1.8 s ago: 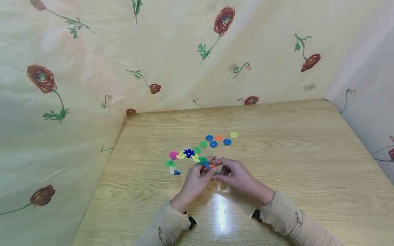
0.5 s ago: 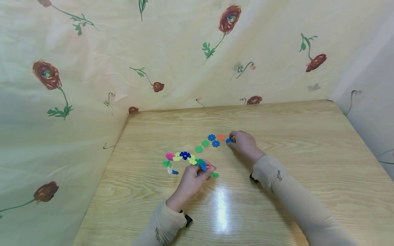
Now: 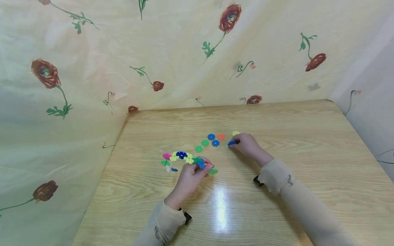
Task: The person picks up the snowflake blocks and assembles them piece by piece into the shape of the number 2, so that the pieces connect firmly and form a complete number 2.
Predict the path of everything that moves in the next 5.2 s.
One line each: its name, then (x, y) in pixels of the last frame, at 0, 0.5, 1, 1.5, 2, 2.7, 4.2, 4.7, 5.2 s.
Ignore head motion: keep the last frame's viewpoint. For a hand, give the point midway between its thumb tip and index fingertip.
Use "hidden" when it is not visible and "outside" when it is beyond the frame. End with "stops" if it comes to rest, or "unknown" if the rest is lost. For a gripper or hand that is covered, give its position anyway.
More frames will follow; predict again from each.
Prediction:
blue snowflake block: (231, 143) (225, 158) (220, 164) (218, 168) (217, 170) (218, 168) (214, 167) stops
yellow snowflake block: (236, 133) (236, 133) (236, 133) (236, 133) (236, 133) (236, 133) (236, 133) (236, 136) (233, 143)
right hand: (237, 146) (230, 156) (224, 162) (223, 165) (222, 165) (223, 165) (241, 134) (244, 137) (240, 143)

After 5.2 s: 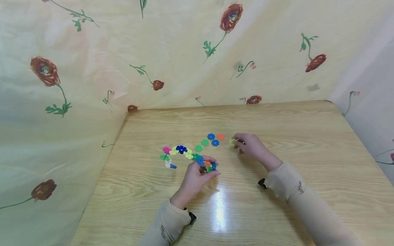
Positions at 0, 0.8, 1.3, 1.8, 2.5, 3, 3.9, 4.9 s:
yellow snowflake block: (233, 143) (222, 161) (218, 163) (215, 164) (216, 164) (218, 165) (215, 162) (217, 162)
blue snowflake block: (215, 143) (215, 143) (215, 143) (215, 143) (215, 143) (215, 143) (220, 143) (224, 159)
right hand: (240, 143) (230, 161) (226, 162) (221, 162) (223, 142) (222, 143) (226, 147) (231, 157)

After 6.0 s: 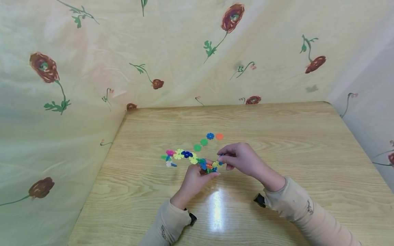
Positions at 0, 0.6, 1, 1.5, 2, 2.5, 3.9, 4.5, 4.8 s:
yellow snowflake block: (216, 164) (215, 165) (213, 164) (211, 164) (210, 164) (213, 164) (213, 169) stops
orange snowflake block: (220, 137) (220, 137) (220, 137) (220, 137) (220, 137) (221, 137) (225, 145) (227, 149) (226, 154)
right hand: (225, 158) (221, 157) (221, 156) (220, 156) (220, 153) (226, 138) (230, 147) (232, 152) (232, 156)

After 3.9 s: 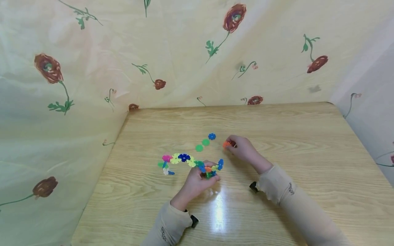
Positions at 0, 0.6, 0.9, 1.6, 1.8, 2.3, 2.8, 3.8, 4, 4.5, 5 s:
yellow snowflake block: (215, 168) (215, 168) (213, 170) (214, 171) (214, 171) (213, 170) (213, 171) (212, 171) (213, 174) (216, 176) (216, 177)
blue snowflake block: (220, 164) (220, 164) (219, 165) (219, 167) (219, 167) (219, 167) (218, 169) (218, 170) (220, 173) (222, 175) (222, 175)
orange snowflake block: (227, 144) (229, 148) (228, 153) (226, 161) (226, 162) (226, 163) (223, 164) (223, 165) (224, 167) (227, 169) (228, 171)
blue snowflake block: (212, 137) (212, 137) (212, 137) (212, 137) (212, 137) (212, 137) (212, 137) (212, 137) (212, 137) (212, 137) (219, 141)
right hand: (232, 146) (234, 151) (234, 155) (233, 159) (234, 161) (232, 162) (230, 163) (226, 141) (222, 138) (218, 137) (226, 141)

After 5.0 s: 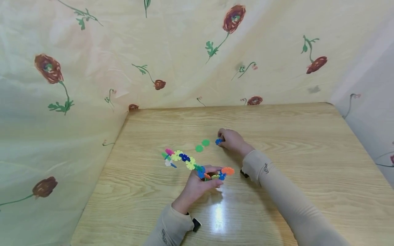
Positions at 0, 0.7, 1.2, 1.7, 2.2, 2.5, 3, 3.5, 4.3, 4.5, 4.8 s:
yellow snowflake block: (215, 177) (214, 175) (212, 171) (212, 171) (211, 172) (212, 171) (210, 170) (209, 168) stops
blue snowflake block: (222, 176) (221, 173) (219, 171) (218, 170) (218, 170) (218, 170) (218, 168) (216, 167) stops
orange snowflake block: (228, 171) (226, 167) (224, 165) (223, 164) (224, 166) (223, 166) (223, 164) (220, 162) (218, 161) stops
blue snowflake block: (219, 141) (222, 144) (231, 151) (231, 160) (229, 163) (228, 163) (227, 161) (225, 160) (223, 159) (223, 157) (222, 152)
left hand: (230, 175) (229, 172) (226, 170) (226, 169) (226, 170) (226, 170) (225, 169) (223, 167) (221, 167) (223, 166) (222, 163)
right hand: (225, 142) (228, 146) (238, 149) (238, 156) (236, 161) (235, 161) (233, 158) (229, 156) (227, 156) (227, 153) (226, 148)

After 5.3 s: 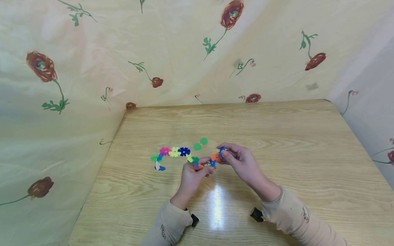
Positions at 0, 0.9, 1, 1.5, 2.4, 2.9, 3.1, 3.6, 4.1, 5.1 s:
blue snowflake block: (222, 152) (222, 151) (222, 150) (221, 152) (225, 159) (226, 159) (226, 159) stops
green snowflake block: (204, 141) (204, 141) (204, 141) (204, 141) (204, 141) (209, 144) (215, 141) (226, 145) (234, 152) (229, 153)
right hand: (226, 150) (225, 152) (224, 151) (228, 137) (211, 141) (216, 145) (220, 144) (232, 146) (241, 151) (236, 152)

